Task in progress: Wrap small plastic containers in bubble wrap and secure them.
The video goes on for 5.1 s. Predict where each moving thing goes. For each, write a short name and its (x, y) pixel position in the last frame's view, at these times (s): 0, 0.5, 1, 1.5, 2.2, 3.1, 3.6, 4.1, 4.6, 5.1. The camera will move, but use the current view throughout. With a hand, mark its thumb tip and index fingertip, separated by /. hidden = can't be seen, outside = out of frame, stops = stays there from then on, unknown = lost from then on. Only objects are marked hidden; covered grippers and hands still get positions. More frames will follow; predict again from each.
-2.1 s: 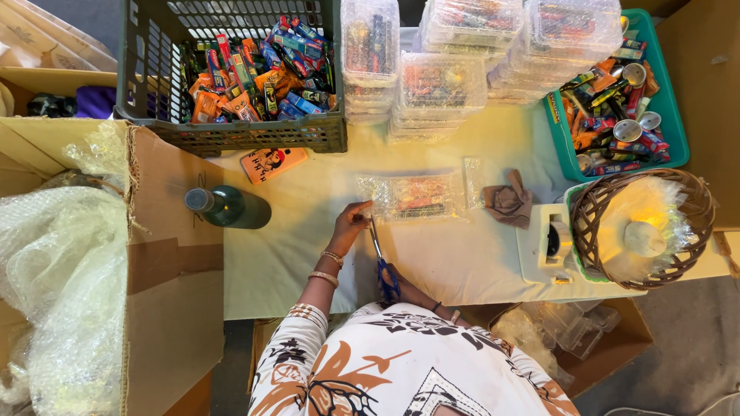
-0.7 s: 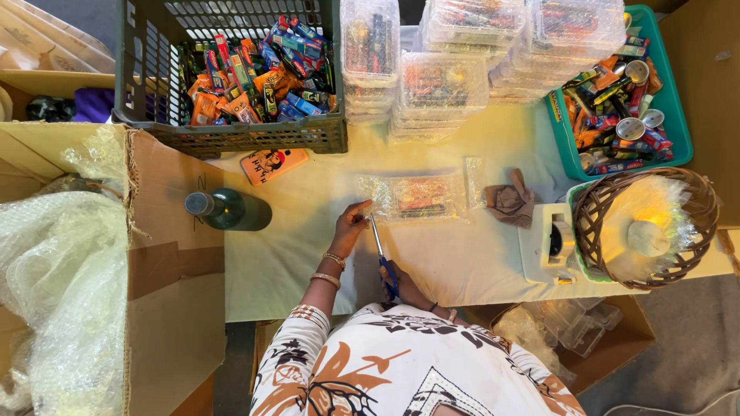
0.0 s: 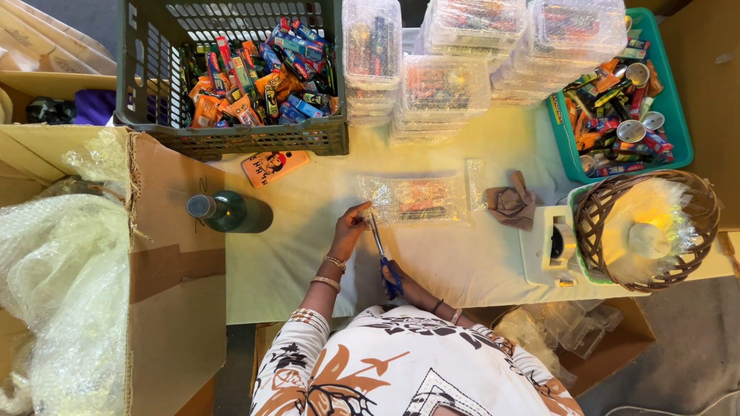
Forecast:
blue-handled scissors: (383, 258) (386, 263) (380, 252) (380, 254) (380, 252) (382, 251) (379, 246) (382, 247) (379, 236) (378, 231)
right hand: (385, 267)/(379, 273) (388, 273)/(382, 278) (380, 261)/(376, 267) (380, 262)/(377, 269) (381, 262)/(378, 267) (383, 259)/(380, 269) (378, 254)/(377, 261) (382, 255)/(380, 266) (377, 243)/(376, 250) (378, 235)/(375, 244)

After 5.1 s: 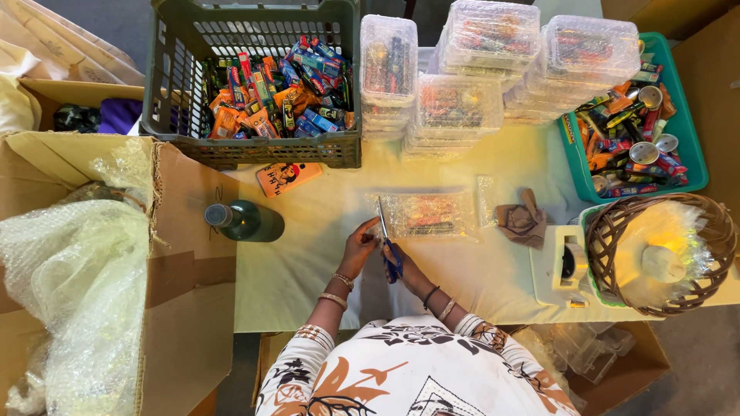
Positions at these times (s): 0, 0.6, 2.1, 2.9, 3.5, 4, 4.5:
blue-handled scissors: (386, 242) (388, 242) (386, 249) (383, 237) (382, 234) (453, 264) (458, 266)
narrow bubble wrap offcut: hidden hidden hidden (369, 208) (360, 213) (357, 252) (397, 244)
left hand: (380, 241)/(380, 218) (371, 217)/(360, 209) (375, 209)/(366, 196) (375, 210)/(372, 199) (364, 216)/(364, 207) (351, 242)/(350, 232) (402, 242)/(404, 237)
right hand: (386, 246)/(383, 255) (388, 246)/(384, 257) (385, 254)/(381, 264) (381, 242)/(381, 249) (380, 242)/(383, 249) (468, 281)/(469, 261) (486, 275)/(485, 254)

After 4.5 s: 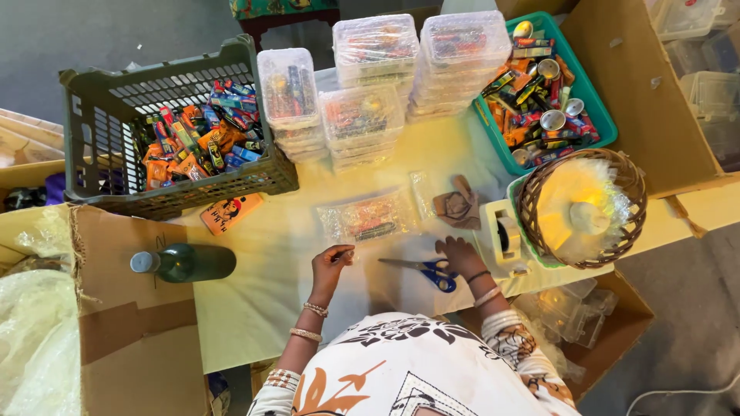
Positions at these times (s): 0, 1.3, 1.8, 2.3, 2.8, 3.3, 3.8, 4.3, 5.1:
blue-handled scissors: (421, 267) (421, 267) (421, 267) (421, 267) (433, 257) (440, 294) stops
small bubble-wrapped plastic container: (369, 218) (369, 218) (369, 218) (369, 218) (369, 218) (369, 218) (377, 215) (367, 213) (383, 211)
narrow bubble wrap offcut: (347, 255) (315, 298) outside hidden hidden hidden hidden hidden hidden
small strip of bubble wrap: (422, 195) (329, 293) outside hidden hidden hidden hidden hidden hidden
left hand: (351, 253)/(352, 247) (321, 301)/(314, 297) outside outside outside (306, 241)/(299, 239) (362, 235)/(351, 209) (368, 223)/(350, 192) (379, 206)/(370, 201)
right hand: (445, 268)/(440, 248) (335, 293)/(320, 288) (370, 237)/(365, 234) (396, 243)/(393, 234) (429, 269)/(431, 253) (419, 234)/(420, 244) (394, 228)/(404, 224) (381, 225)/(384, 202) (395, 201)/(403, 203)

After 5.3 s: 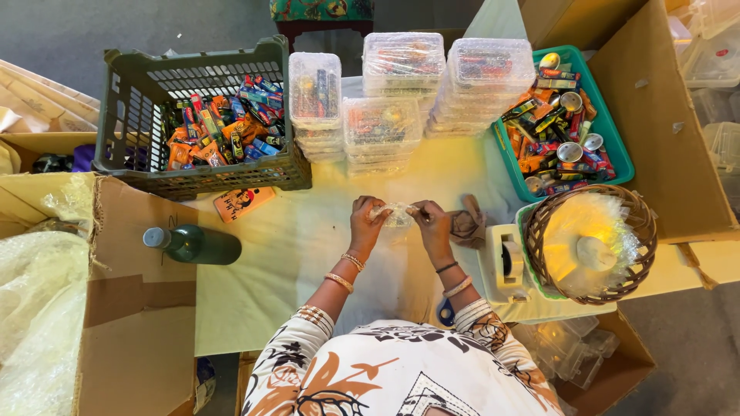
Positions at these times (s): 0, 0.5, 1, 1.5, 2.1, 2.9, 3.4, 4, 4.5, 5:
right hand: (408, 209)/(415, 209) (405, 212)/(415, 214) (404, 207)/(410, 207) (405, 208)/(411, 209) (408, 204)/(414, 207) (402, 218)/(416, 205) (403, 211)/(411, 208) (401, 211)/(403, 206) stops

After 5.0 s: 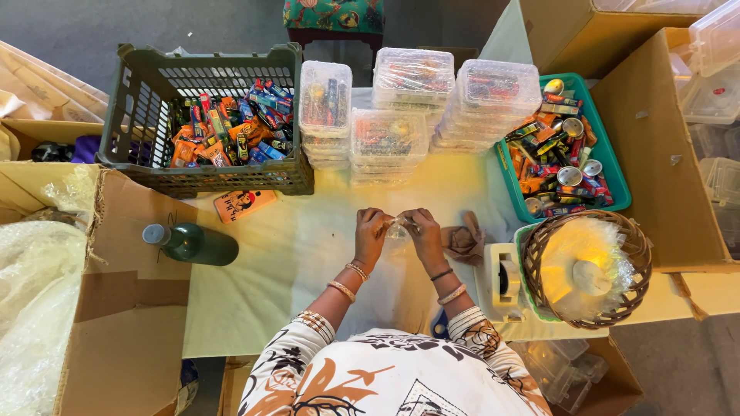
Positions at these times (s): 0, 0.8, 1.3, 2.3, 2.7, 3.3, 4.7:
left hand: (387, 227)/(391, 218) (389, 223)/(391, 216) (389, 222)/(391, 215) (390, 221)/(391, 215) (390, 224)/(393, 218) (392, 223)/(387, 219) (380, 227)/(374, 215)

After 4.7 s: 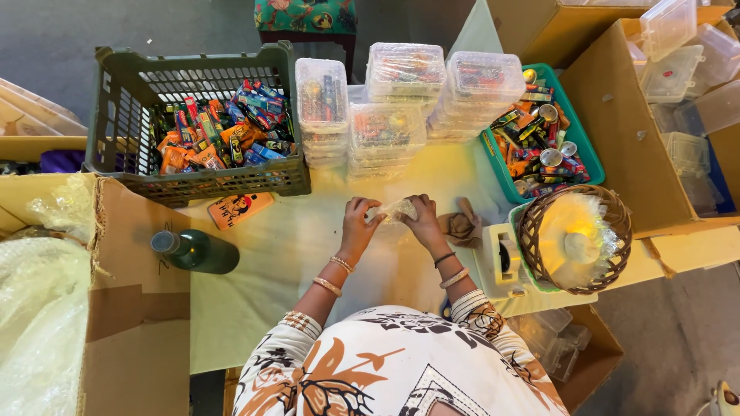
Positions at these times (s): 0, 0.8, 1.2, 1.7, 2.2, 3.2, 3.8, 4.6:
left hand: (384, 215)/(377, 204) (380, 208)/(376, 207) (382, 206)/(376, 206) (388, 209)/(383, 207) (388, 207)/(388, 202) (393, 206)/(396, 202) (394, 206)/(394, 202) (379, 216)/(366, 211)

